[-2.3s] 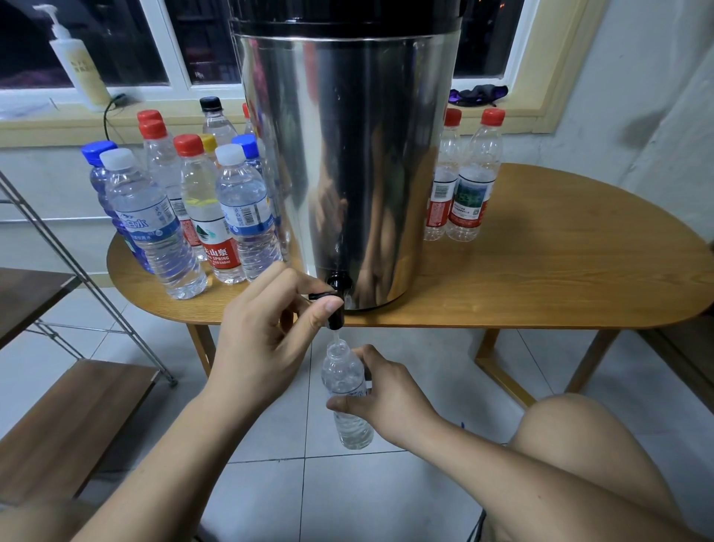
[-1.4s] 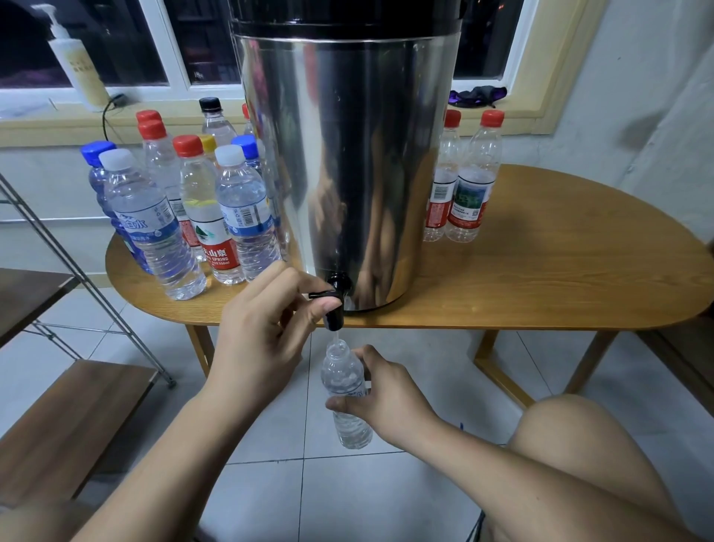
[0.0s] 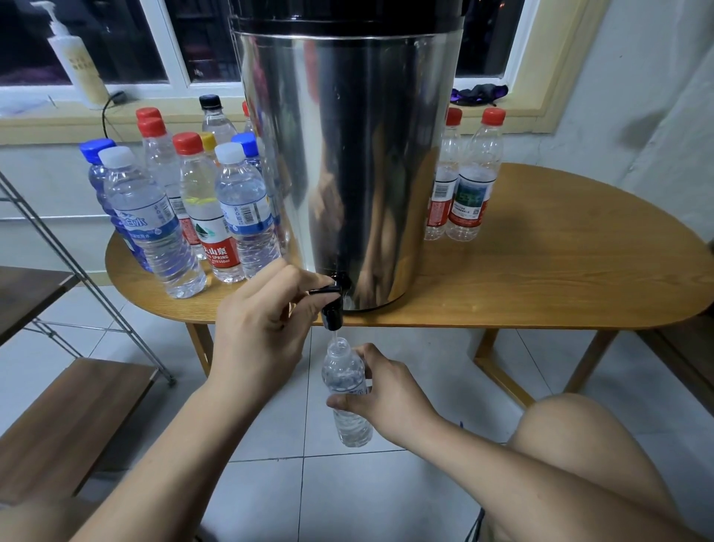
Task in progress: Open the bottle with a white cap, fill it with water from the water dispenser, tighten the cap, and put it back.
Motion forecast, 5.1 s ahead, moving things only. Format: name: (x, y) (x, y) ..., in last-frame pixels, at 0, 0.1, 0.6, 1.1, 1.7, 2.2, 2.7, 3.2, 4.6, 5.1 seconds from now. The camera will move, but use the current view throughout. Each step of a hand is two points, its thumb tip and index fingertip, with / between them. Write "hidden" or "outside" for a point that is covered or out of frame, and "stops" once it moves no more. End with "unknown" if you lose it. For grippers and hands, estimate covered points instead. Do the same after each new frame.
clear plastic bottle with blue label: (348, 394) (348, 395) (347, 395) (348, 394) (343, 403) (341, 420) (342, 420) (341, 424) (343, 382) (221, 258)
white bottle cap: hidden hidden hidden (281, 307) (315, 352) (320, 369) (321, 367) (319, 373) (363, 319) (194, 187)
left hand: (324, 289)/(317, 293) (326, 286)/(322, 285) (309, 270)/(311, 264) (293, 317)/(283, 297) (322, 358)/(317, 344) (341, 384)/(313, 369) (340, 387)/(322, 364) (336, 386)/(318, 365) (350, 410)/(339, 368) (247, 285)/(217, 259)
right hand: (328, 398)/(347, 360) (328, 399)/(347, 360) (326, 400)/(347, 362) (328, 400)/(348, 366) (321, 410)/(344, 375) (319, 427)/(337, 389) (319, 426)/(334, 385) (319, 431)/(336, 389) (348, 383)/(362, 333) (348, 375)/(355, 349)

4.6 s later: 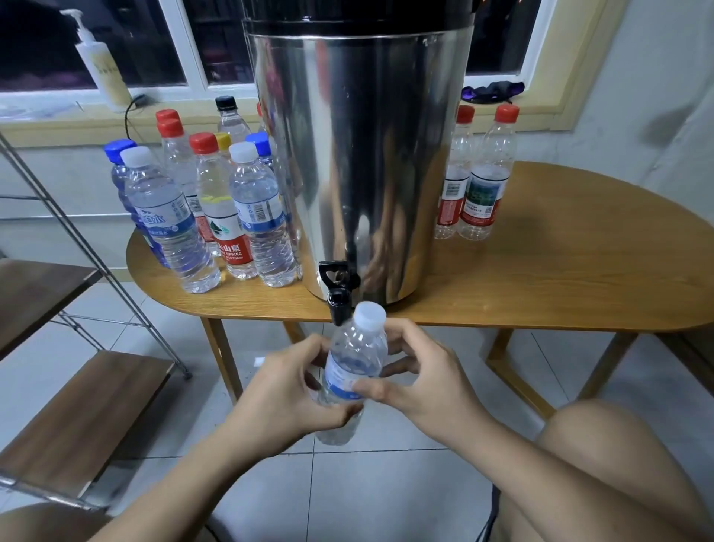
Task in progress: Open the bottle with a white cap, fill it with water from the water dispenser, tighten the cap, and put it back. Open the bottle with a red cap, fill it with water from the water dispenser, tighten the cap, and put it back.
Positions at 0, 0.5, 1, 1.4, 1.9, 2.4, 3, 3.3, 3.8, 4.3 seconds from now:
clear plastic bottle with blue label: (349, 377) (234, 254) (216, 230) (213, 221) stops
white bottle cap: (369, 315) (207, 184) (190, 162) (187, 155) stops
clear plastic bottle with red and green label: (488, 180) (488, 180) (488, 180) (488, 180) (488, 180) (488, 180) (488, 192) (467, 232) (370, 365) (357, 410)
red bottle cap: (507, 113) (507, 113) (507, 113) (507, 113) (507, 113) (507, 113) (517, 119) (502, 141) (373, 294) (338, 350)
left hand: (357, 405)/(346, 364) (258, 280)/(229, 255) (245, 266)/(201, 250) (238, 259)/(197, 237) (292, 304)/(268, 289) (319, 333)/(311, 320) (319, 332)/(312, 320) (318, 331)/(310, 319) (329, 339)/(323, 328) (346, 365)/(345, 346)
right hand: (355, 379)/(370, 329) (356, 370)/(363, 346) (355, 375)/(360, 353) (357, 372)/(360, 352) (420, 287)/(426, 275) (476, 192)/(523, 173) (473, 201)/(503, 178) (453, 253)/(477, 217) (367, 391)/(378, 345) (352, 432)/(366, 389)

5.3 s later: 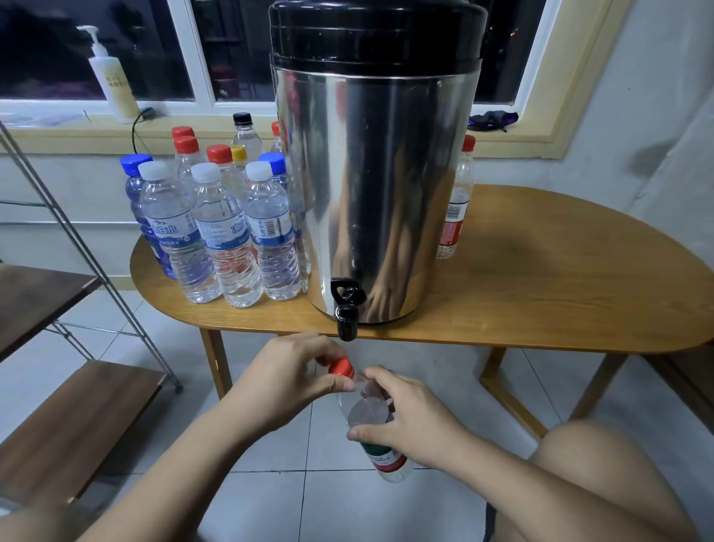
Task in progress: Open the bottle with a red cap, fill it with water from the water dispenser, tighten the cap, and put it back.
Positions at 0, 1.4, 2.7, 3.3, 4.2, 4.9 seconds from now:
clear plastic bottle with red and green label: (374, 427) (369, 408) (361, 407) stops
red bottle cap: (341, 369) (294, 315) hidden hidden (301, 323) (301, 323)
black dispenser tap lever: (346, 289) (346, 289) (345, 295) (343, 304) (341, 306) (339, 310)
left hand: (358, 385)/(346, 362) (307, 326)/(295, 307) (349, 313)/(347, 295) (343, 313)/(341, 300) (340, 315)/(345, 299) (333, 315)/(336, 308)
right hand: (346, 432)/(356, 371) (346, 414)/(362, 360) (343, 408)/(359, 361) (339, 413)/(357, 374) stops

